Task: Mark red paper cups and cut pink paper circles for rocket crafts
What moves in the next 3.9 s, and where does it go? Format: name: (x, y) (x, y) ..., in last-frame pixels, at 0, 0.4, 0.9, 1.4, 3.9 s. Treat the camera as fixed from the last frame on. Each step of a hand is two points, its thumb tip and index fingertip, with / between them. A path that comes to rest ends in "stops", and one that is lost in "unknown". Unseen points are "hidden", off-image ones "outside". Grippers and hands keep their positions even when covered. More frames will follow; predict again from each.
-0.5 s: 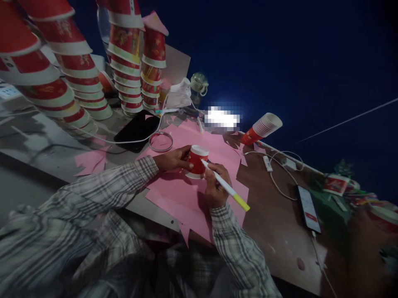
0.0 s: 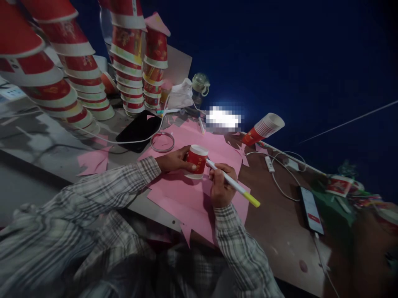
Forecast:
white marker with yellow end: (233, 182) (234, 181) (222, 188) (226, 186) (229, 187)
right hand: (217, 169)/(215, 167) (219, 168)/(216, 165) (207, 174)/(205, 169) (211, 172)/(210, 168) (211, 173)/(209, 169)

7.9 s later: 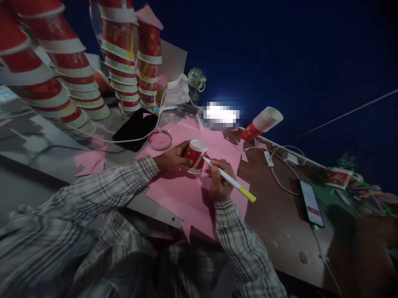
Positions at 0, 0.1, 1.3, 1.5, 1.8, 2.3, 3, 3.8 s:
left hand: (195, 165)/(200, 147) (194, 164)/(200, 147) (197, 165)/(201, 149) (197, 166)/(201, 151) (197, 166)/(201, 151) (195, 163)/(198, 149) (191, 160)/(199, 146) (187, 161)/(197, 146)
right hand: (212, 167)/(208, 163) (220, 165)/(216, 157) (209, 169)/(208, 161) (209, 168)/(209, 161) (207, 168)/(207, 162) (209, 169)/(207, 162) (214, 163)/(212, 159) unknown

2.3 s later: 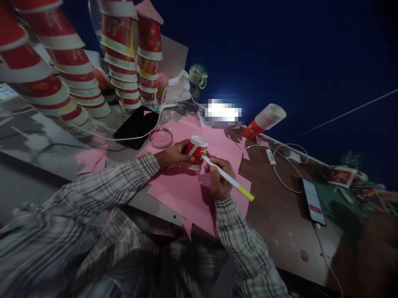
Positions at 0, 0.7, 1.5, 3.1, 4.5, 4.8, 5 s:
left hand: (197, 161)/(200, 147) (193, 159)/(200, 144) (188, 159)/(198, 144) (196, 157)/(199, 143) stops
right hand: (211, 168)/(208, 160) (216, 161)/(213, 157) unknown

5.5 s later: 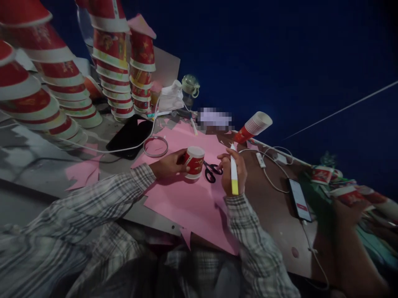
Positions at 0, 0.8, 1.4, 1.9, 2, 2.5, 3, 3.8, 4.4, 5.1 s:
white marker with yellow end: (234, 170) (220, 137) (221, 135) (242, 160) (233, 167) (212, 176) (226, 179) (221, 185) (224, 187) (226, 185)
left hand: (193, 170)/(198, 155) (193, 169)/(198, 154) (193, 168)/(197, 154) (191, 167)/(195, 152) (191, 165)/(195, 153) (194, 163)/(200, 150) stops
right hand: (225, 157)/(224, 148) (219, 134)/(220, 125) (218, 132)/(221, 124) (222, 147)/(225, 137) (224, 158)/(228, 147) (199, 171)/(209, 156) (217, 172)/(224, 157) (211, 175)/(210, 168) (215, 175)/(213, 168) (216, 176)/(212, 170)

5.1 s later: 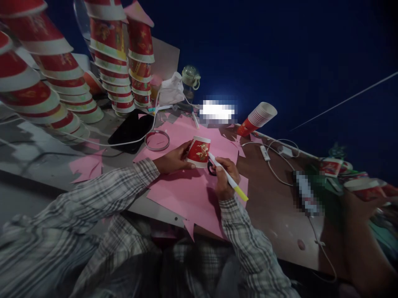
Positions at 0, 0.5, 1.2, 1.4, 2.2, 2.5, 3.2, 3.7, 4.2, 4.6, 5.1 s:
right hand: (219, 167)/(214, 161) (221, 168)/(215, 164) (220, 168)/(214, 166) (222, 166)/(216, 163) (222, 169)/(215, 167) (224, 168)/(217, 164) (215, 171)/(208, 169) (213, 172)/(207, 168) (212, 171)/(207, 169) (218, 170)/(211, 169) (218, 170)/(211, 168)

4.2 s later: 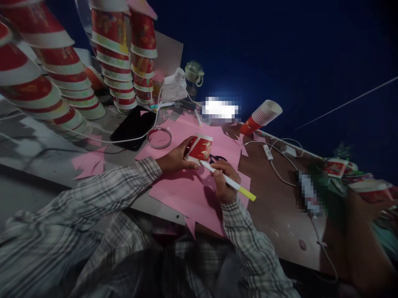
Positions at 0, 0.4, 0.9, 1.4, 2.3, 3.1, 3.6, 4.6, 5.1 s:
white marker with yellow end: (228, 180) (233, 179) (232, 178) (231, 177) (227, 168) (225, 172) (229, 178) (234, 179) (233, 178)
right hand: (215, 169)/(209, 167) (221, 169)/(214, 168) (221, 168)/(213, 167) (218, 169)/(211, 167) (210, 164)/(223, 148) (212, 167)/(221, 151) (218, 170)/(220, 160) (218, 168)/(214, 166) (216, 167)/(213, 165)

